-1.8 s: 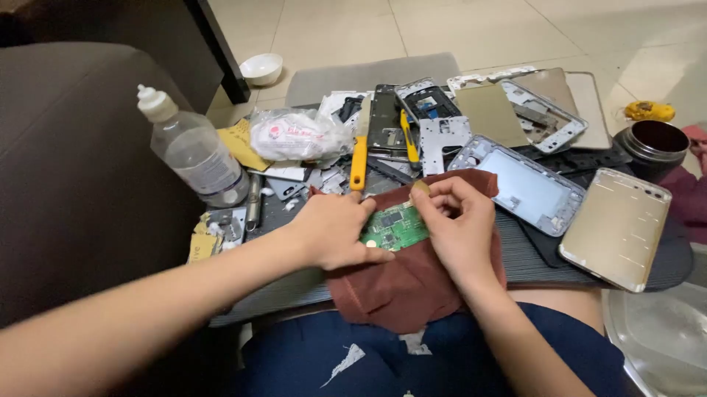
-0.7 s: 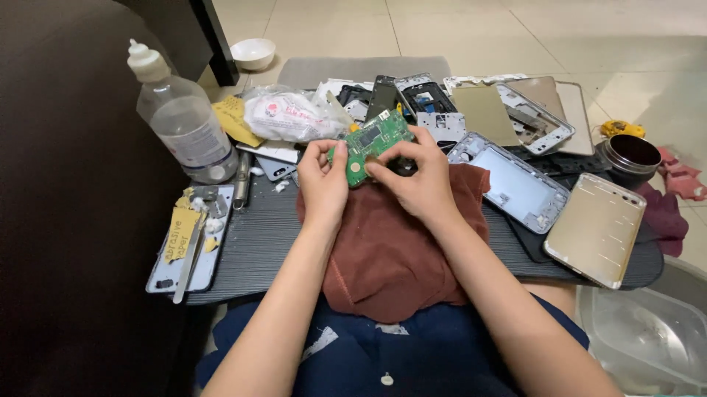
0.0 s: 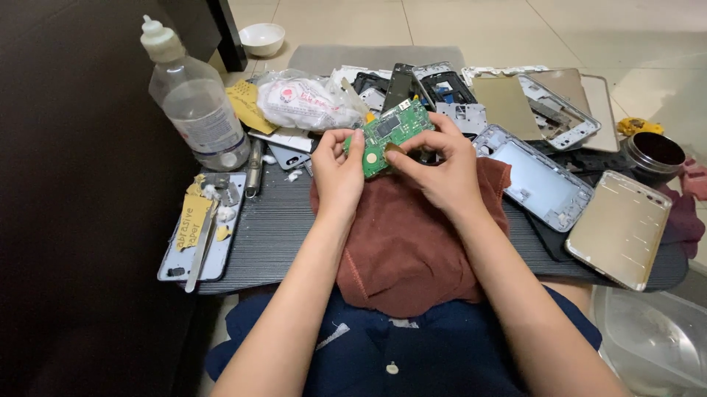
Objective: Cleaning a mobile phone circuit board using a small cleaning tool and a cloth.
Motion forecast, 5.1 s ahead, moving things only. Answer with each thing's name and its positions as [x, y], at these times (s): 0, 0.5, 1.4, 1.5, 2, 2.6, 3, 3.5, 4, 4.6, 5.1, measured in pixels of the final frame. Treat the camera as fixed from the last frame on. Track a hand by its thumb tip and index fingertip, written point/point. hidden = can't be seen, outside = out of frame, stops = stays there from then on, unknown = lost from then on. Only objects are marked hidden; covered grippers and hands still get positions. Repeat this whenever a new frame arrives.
green circuit board: [390, 135] [392, 134] [391, 148] [391, 148] [388, 150] [389, 148] [392, 151] stops
small piece of yellow abrasive paper: [391, 150] [387, 153] [401, 156] [410, 149] [400, 152] [402, 153] [415, 154] [415, 159] [416, 156] [411, 150] [416, 145]
right hand: [390, 155]/[398, 148] [386, 156]/[392, 147] [397, 158]/[406, 156] [408, 152]/[416, 153] [401, 161]/[409, 158] [404, 159]/[411, 156] [416, 155]/[422, 158] [417, 160]/[423, 161] [419, 161]/[423, 161] [409, 158]/[417, 156] [413, 149]/[423, 148]

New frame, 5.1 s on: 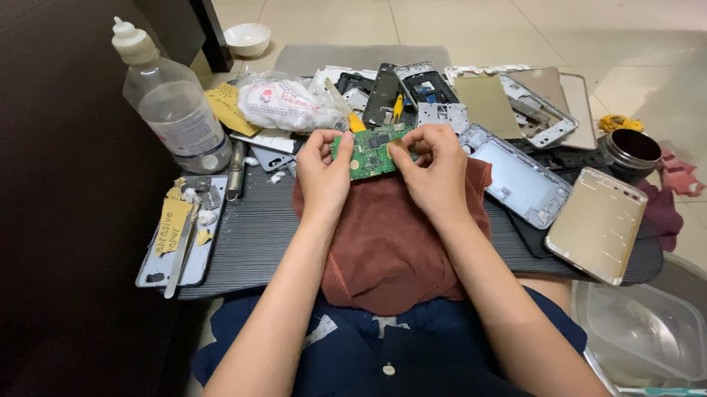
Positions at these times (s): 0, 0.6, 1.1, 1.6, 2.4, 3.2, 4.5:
green circuit board: [376, 151] [371, 155] [363, 169] [377, 134] [339, 183] stops
small piece of yellow abrasive paper: [395, 144] [366, 165] [369, 164] [411, 117] [345, 199] [348, 201] [348, 204]
left hand: [349, 134]/[347, 136] [345, 136]/[345, 137] [349, 134]/[346, 137] [348, 119]/[339, 112] [333, 147]/[356, 159] [344, 158]/[358, 163] [342, 157]/[366, 155]
right hand: [393, 148]/[402, 147] [366, 165]/[371, 160] [373, 164]/[377, 159] [406, 111]/[416, 113] [343, 189]/[354, 195] [346, 189]/[354, 187] [348, 193]/[359, 194]

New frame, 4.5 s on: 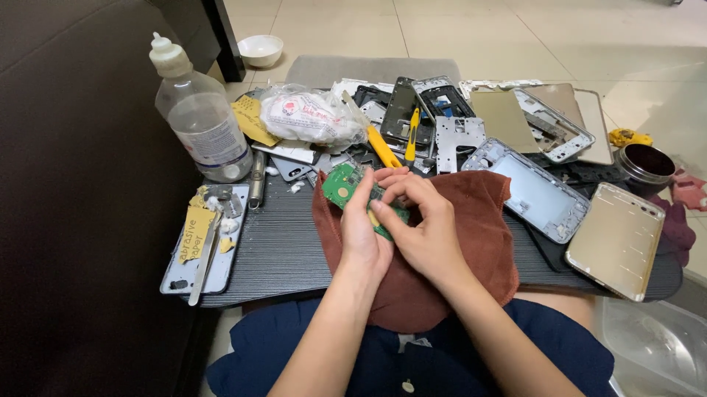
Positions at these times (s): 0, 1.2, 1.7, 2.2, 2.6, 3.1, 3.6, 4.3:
small piece of yellow abrasive paper: [373, 217] [372, 218] [377, 211] [375, 213] [379, 211] [379, 209] [386, 204] [390, 201]
right hand: [373, 206]/[384, 207] [370, 206]/[381, 208] [379, 199]/[386, 202] [375, 205]/[383, 205] [381, 202]/[389, 206] [381, 199]/[388, 203] [387, 195]/[394, 198] [391, 188]/[397, 192]

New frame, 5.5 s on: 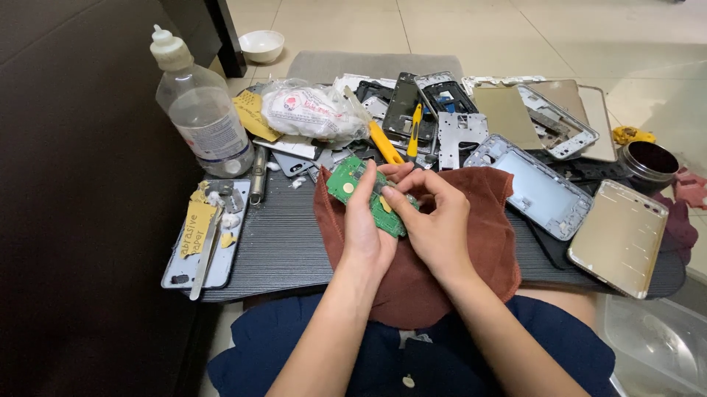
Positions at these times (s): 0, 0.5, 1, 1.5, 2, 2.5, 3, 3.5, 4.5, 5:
left hand: [367, 160]/[391, 167] [368, 163]/[391, 171] [367, 161]/[389, 169] [368, 160]/[391, 168] [370, 161]/[392, 169] [368, 161]/[391, 171] [368, 162]/[391, 170] [370, 161]/[393, 168] [369, 161]/[391, 167] [351, 160]/[384, 169]

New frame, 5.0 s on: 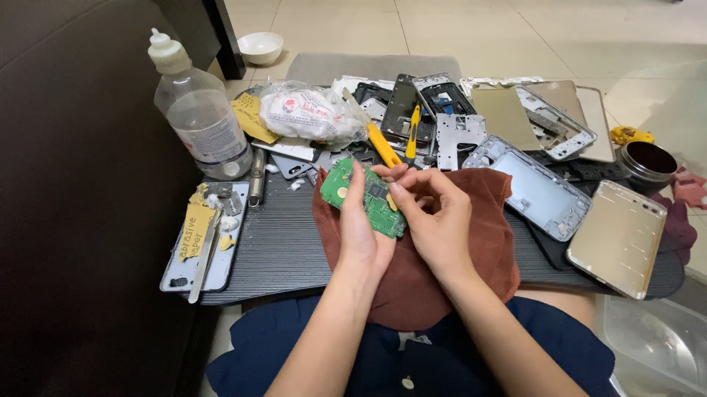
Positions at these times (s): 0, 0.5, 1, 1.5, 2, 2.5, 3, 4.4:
small piece of yellow abrasive paper: [391, 202] [378, 218] [379, 219] [392, 206] [384, 205] [378, 217] [394, 202] [399, 199]
left hand: [349, 163]/[382, 172] [349, 166]/[374, 166] [347, 165]/[373, 172] [331, 164]/[373, 174] [330, 164]/[364, 177] [333, 167]/[362, 172] [327, 165]/[366, 172] [341, 163]/[367, 171]
right hand: [389, 189]/[397, 188] [371, 205]/[378, 197] [373, 207]/[380, 200] [390, 192]/[397, 191] [378, 198]/[386, 191] [372, 205]/[379, 200] [394, 190]/[403, 191] [399, 185]/[409, 188]

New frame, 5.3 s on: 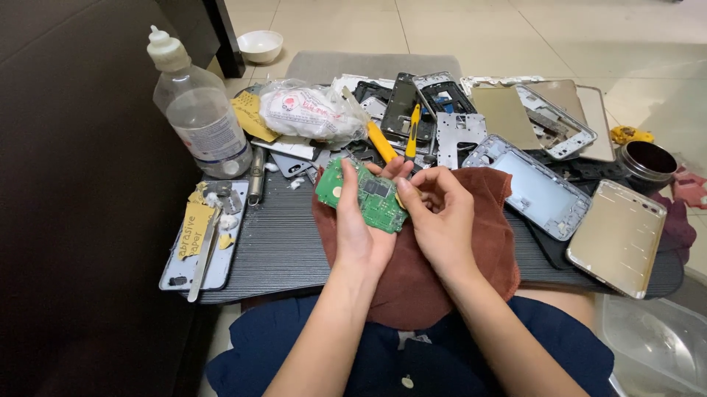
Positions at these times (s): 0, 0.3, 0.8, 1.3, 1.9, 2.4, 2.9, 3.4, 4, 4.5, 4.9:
green circuit board: [361, 195] [360, 196] [402, 168] [410, 154] [397, 148] [423, 160] [431, 156] [426, 163] [420, 186] [402, 195] [404, 197]
small piece of yellow abrasive paper: [400, 200] [396, 200] [439, 183] [416, 192] [384, 205] [396, 194] [410, 181] [422, 169] [430, 168] [391, 190] [400, 181]
left hand: [338, 160]/[372, 171] [341, 163]/[364, 168] [444, 199]/[427, 162] [440, 190]/[432, 159] [382, 159]/[410, 164] [389, 166]/[410, 168] [394, 164]/[417, 177] [393, 161]/[423, 189] [354, 160]/[410, 155] [346, 164]/[387, 171] [354, 161]/[390, 170]
right hand: [398, 182]/[407, 185] [395, 186]/[404, 184] [447, 165]/[454, 171] [448, 167]/[452, 173] [384, 197]/[395, 188] [402, 183]/[411, 179] [398, 183]/[409, 176] [423, 154]/[433, 150] [431, 154]/[442, 156] [389, 179]/[400, 171] [399, 179]/[406, 171]

